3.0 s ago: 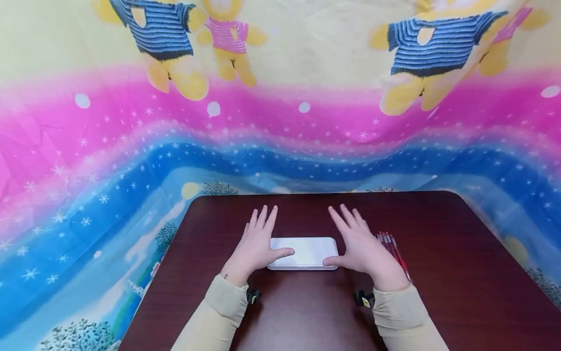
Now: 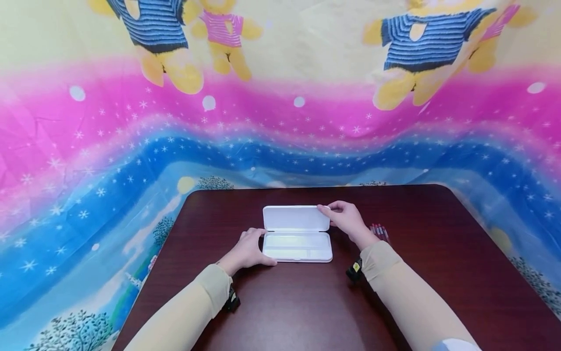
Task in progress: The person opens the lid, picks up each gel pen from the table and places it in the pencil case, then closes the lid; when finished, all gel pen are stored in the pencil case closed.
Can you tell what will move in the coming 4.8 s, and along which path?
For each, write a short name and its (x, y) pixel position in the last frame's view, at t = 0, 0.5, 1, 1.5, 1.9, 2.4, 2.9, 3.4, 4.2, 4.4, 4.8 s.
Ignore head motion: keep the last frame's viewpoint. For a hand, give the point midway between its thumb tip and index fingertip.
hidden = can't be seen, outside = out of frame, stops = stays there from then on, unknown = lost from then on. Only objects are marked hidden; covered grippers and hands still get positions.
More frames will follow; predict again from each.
red gel pen: (392, 249) (392, 249) (392, 249) (392, 249) (392, 249) (392, 249) (392, 250) (393, 249) (327, 223) (309, 228) (297, 238)
right hand: (325, 209) (326, 207) (326, 207) (377, 218) (399, 252) (399, 255) (399, 258) (401, 258) (338, 229) (319, 232) (306, 241)

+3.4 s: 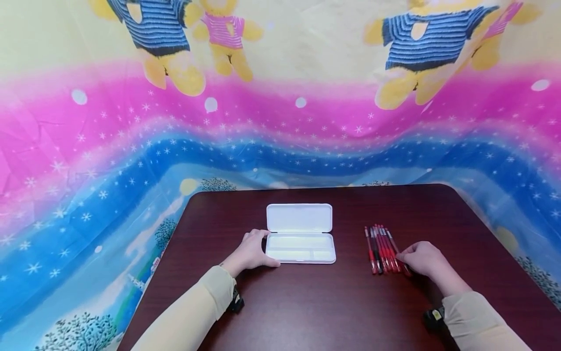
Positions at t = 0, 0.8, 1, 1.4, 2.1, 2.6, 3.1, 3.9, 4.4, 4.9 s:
red gel pen: (397, 250) (330, 223) (312, 228) (300, 239) stops
red gel pen: (391, 248) (391, 248) (391, 248) (391, 248) (391, 248) (391, 248) (391, 248) (394, 242) (345, 228) (307, 232)
right hand: (405, 259) (341, 230) (322, 233) (309, 242) (312, 242) (374, 230) (398, 251) (401, 247) (353, 234) (317, 237)

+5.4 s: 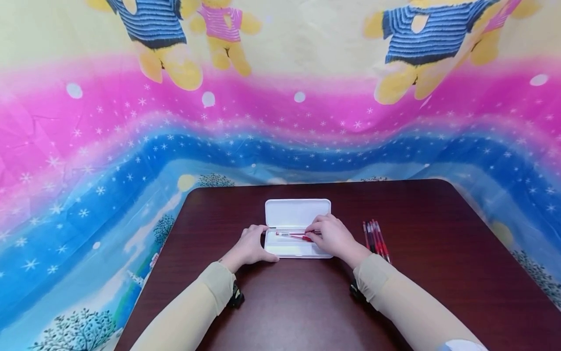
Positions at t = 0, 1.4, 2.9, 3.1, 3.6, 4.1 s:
red gel pen: (383, 242) hidden (383, 242) (384, 242) (385, 239) (346, 228)
right hand: (309, 237) (368, 233) (391, 251) (392, 251) (392, 246) (353, 235)

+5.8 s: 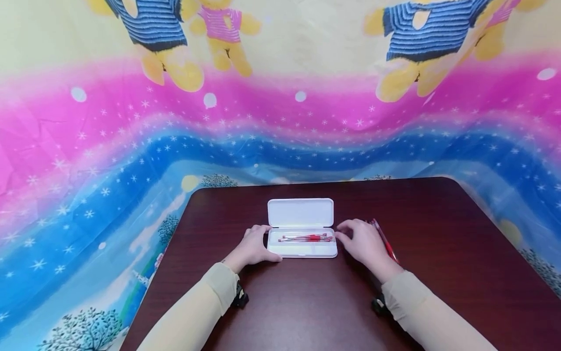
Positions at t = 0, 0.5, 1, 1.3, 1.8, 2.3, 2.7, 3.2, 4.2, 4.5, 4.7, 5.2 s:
red gel pen: (387, 242) (387, 242) (387, 240) (387, 240) (388, 237) (337, 228) (311, 232) (306, 237) stops
right hand: (341, 232) (390, 239) (395, 246) (396, 247) (395, 243) (350, 236) (324, 237) (315, 237) (336, 231) (373, 230) (388, 239) (391, 248)

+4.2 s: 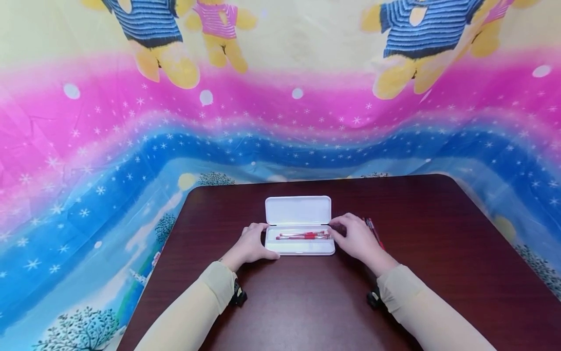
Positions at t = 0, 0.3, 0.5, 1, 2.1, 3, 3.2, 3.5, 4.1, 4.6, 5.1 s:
red gel pen: (379, 240) (379, 240) (379, 240) (379, 240) (371, 227) (303, 229) stops
right hand: (334, 228) (370, 227) (385, 236) (388, 245) (376, 234) (310, 232) (309, 233) (309, 233) (322, 229) (374, 236) (376, 244)

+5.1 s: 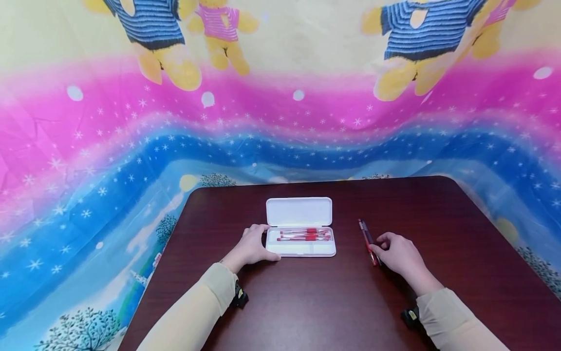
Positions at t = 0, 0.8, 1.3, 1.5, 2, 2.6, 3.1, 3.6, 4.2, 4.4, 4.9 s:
black gel pen: (372, 240) (376, 241) (350, 227) (328, 226) (306, 231) stops
red gel pen: (367, 243) (367, 243) (367, 243) (367, 243) (367, 243) (367, 243) (367, 243) (367, 243) (368, 241) (368, 241) (350, 230)
right hand: (378, 246) (384, 248) (358, 233) (338, 230) (314, 234) (310, 235) (337, 234) (371, 245) (373, 248) (373, 247) (356, 236)

